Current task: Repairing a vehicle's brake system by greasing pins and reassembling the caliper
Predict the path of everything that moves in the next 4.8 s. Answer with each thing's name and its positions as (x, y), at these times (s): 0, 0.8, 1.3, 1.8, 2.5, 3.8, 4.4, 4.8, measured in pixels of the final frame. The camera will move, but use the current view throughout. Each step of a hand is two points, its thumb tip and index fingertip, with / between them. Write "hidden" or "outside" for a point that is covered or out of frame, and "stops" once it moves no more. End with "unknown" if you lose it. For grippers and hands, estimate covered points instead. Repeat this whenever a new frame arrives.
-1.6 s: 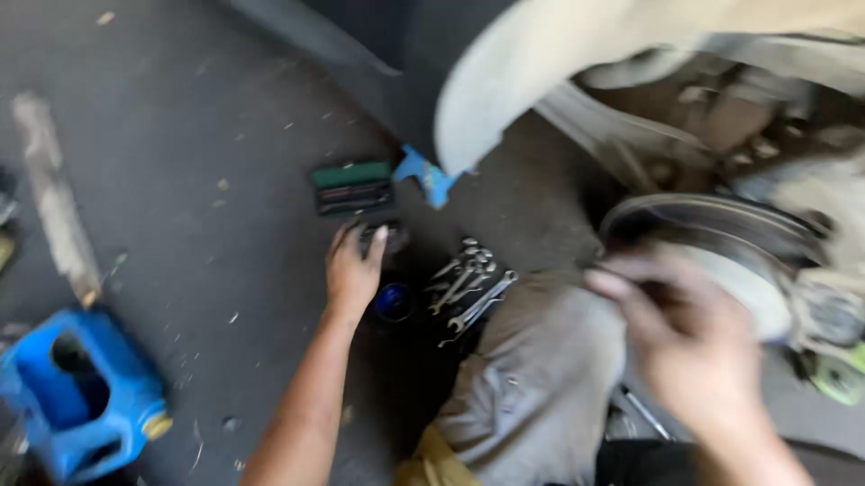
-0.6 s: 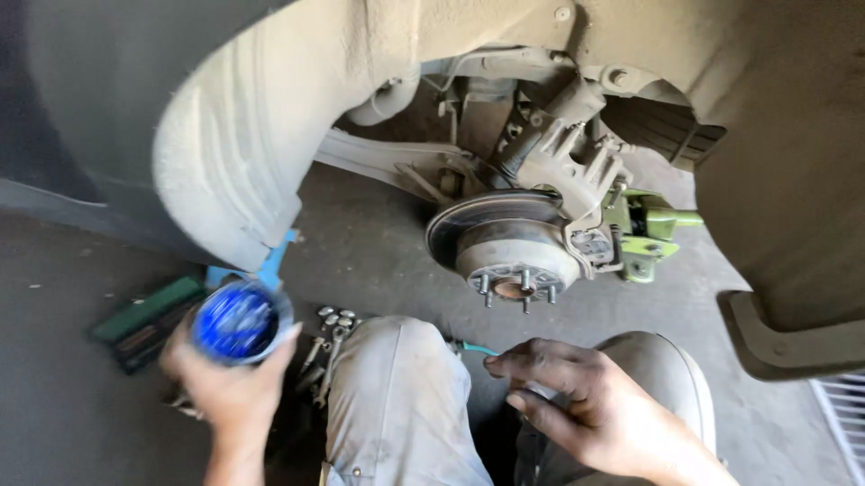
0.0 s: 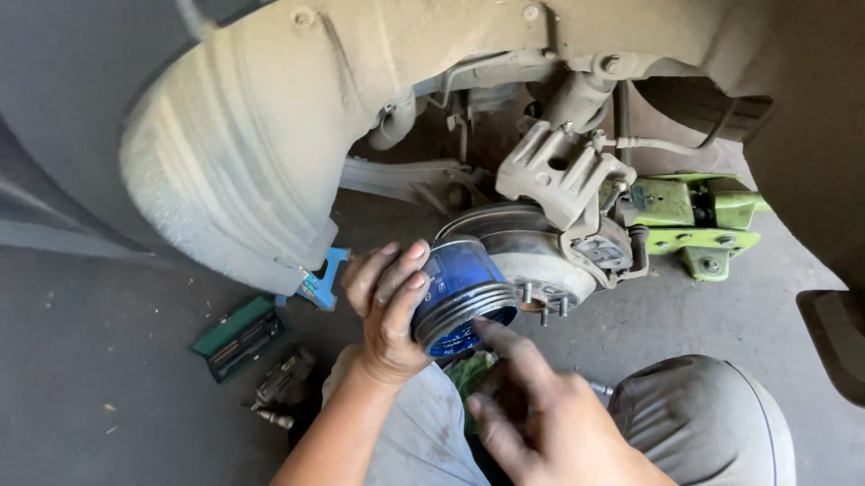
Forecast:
blue grease jar: (462, 297) (464, 278) (439, 271) (439, 272) (439, 271) (435, 271) (438, 268) (447, 269)
left hand: (463, 296)/(423, 276) (472, 277)/(431, 249) (462, 272)/(405, 231) (459, 268)/(408, 232) (466, 270)/(406, 233) (460, 267)/(403, 231) (462, 267)/(404, 229) (453, 262)/(413, 236)
right hand: (481, 410)/(479, 329) (523, 394)/(490, 307) (619, 284)/(632, 200) (608, 298)/(610, 235) (622, 266)/(626, 210) (684, 213)/(623, 213) (688, 223)/(615, 223) (565, 325)/(563, 290)

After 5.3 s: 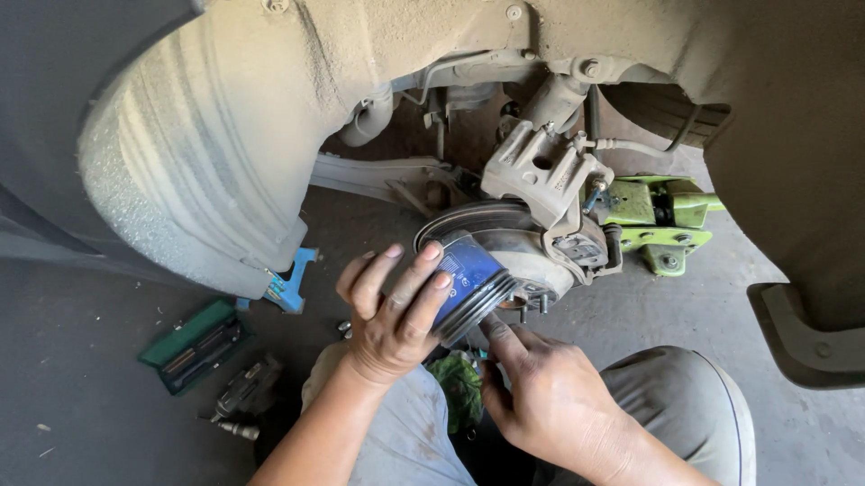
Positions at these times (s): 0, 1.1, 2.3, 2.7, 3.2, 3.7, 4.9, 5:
blue grease jar: (459, 286) (460, 272) (456, 278) (455, 278) (454, 278) (452, 279) (439, 276) (437, 275)
left hand: (469, 302)/(446, 278) (440, 271)/(416, 245) (445, 272)/(415, 246) (447, 273)/(414, 246) (445, 273)/(414, 246) (429, 266)/(425, 242) (421, 262)/(415, 237) (421, 262)/(414, 237)
right hand: (491, 378)/(484, 321) (592, 284)/(590, 218) (649, 202)/(611, 211) (671, 205)/(609, 222) (671, 194)/(595, 221) (610, 235)/(598, 210) (615, 247)/(592, 200) (616, 247)/(599, 195)

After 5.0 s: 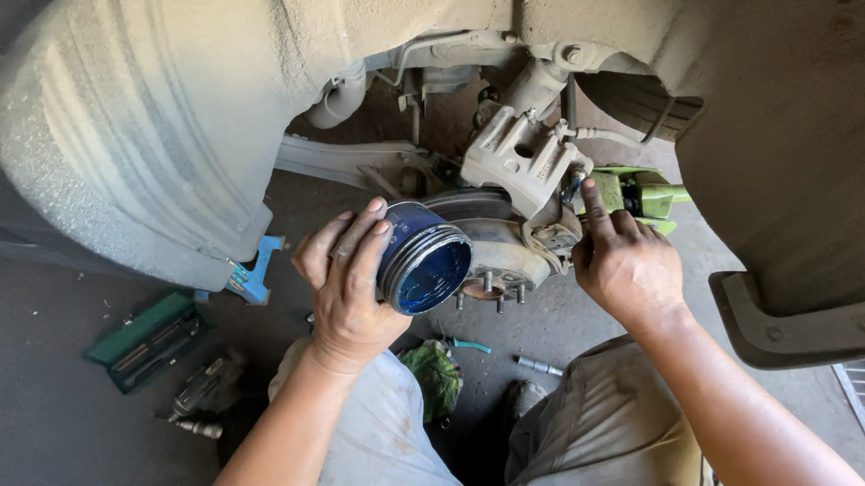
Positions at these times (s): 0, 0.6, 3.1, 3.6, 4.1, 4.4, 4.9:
blue grease jar: (422, 259) (425, 261) outside stops
blue jar lid: hidden hidden hidden (615, 400) (654, 391) (680, 458) outside
right hand: (593, 235)/(578, 183) (575, 260)/(564, 231) (786, 385)/(777, 337) (614, 431)/(640, 388) (634, 404)/(679, 374) (679, 426)/(715, 405) unknown

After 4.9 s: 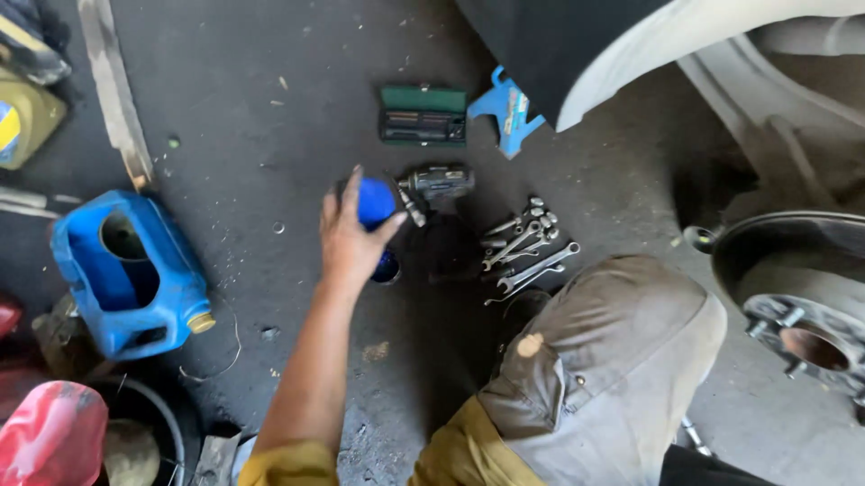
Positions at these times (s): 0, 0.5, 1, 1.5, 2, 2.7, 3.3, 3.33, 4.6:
blue jar lid: (374, 203) (397, 268) (366, 258) (366, 258) hidden hidden hidden hidden hidden
green rag: (585, 319) (568, 324) (553, 327) (549, 323) (711, 294) (681, 328) (650, 327) (649, 333) (671, 434)
left hand: (406, 234)/(366, 178) (380, 278)/(378, 276) (369, 283)/(337, 232) (471, 214)/(442, 182) (848, 153)/(786, 175) (818, 296)/(804, 314) (800, 303)/(762, 311) (800, 319)/(759, 320) outside

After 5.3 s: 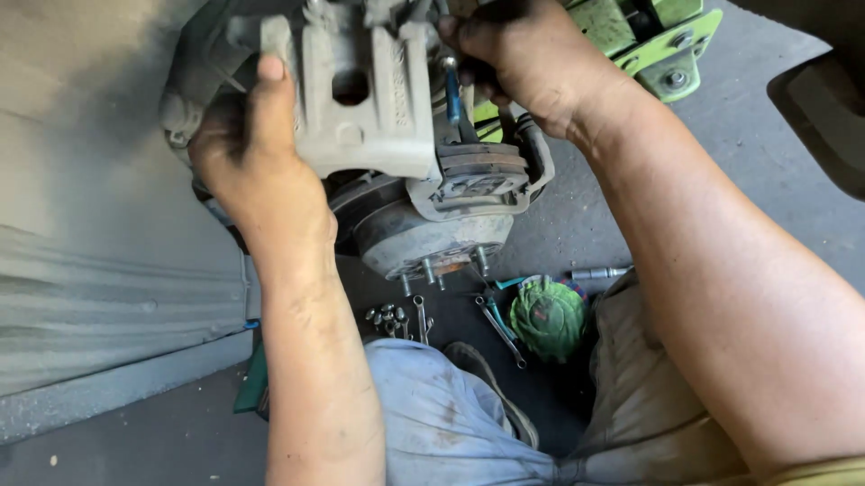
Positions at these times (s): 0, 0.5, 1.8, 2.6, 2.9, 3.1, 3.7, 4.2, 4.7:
grey metal brake caliper: (351, 92) (461, 66) (485, 21) outside outside outside stops
left hand: (272, 77)/(287, 70) (435, 14)/(411, 45) (483, 3)/(420, 23) outside outside outside outside outside outside
right hand: (451, 33)/(449, 57) (528, 45)/(510, 47) (510, 93)/(511, 72) (562, 46)/outside (568, 44)/(568, 5) (566, 38)/outside (574, 39)/outside (573, 34)/outside (573, 36)/outside

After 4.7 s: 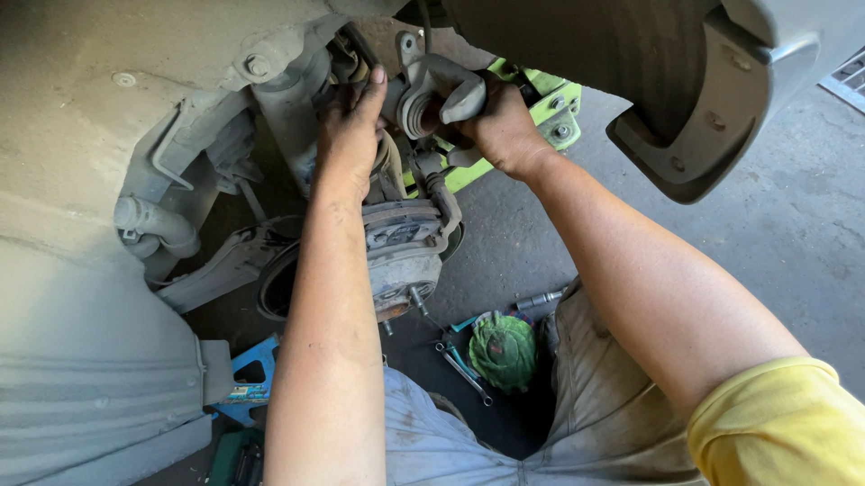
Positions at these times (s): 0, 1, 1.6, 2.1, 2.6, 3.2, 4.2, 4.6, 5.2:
grey metal brake caliper: (434, 92) (439, 99) (438, 101) (437, 102) (432, 101) (411, 108) (416, 108) (416, 113) (414, 126)
left hand: (380, 77)/(387, 91) (386, 80)/(392, 94) (385, 79)/(393, 96) (384, 81)/(393, 93) (379, 77)/(380, 102) (381, 86)/(371, 91) (381, 71)/(375, 78) (385, 67)/(373, 89) (411, 80)/(385, 107)
right hand: (455, 120)/(459, 88) (459, 123)/(461, 86) (459, 125)/(460, 85) (458, 127)/(458, 87) (454, 130)/(453, 87) (421, 149)/(437, 87) (438, 151)/(434, 108) (439, 156)/(436, 109) (435, 175)/(437, 126)

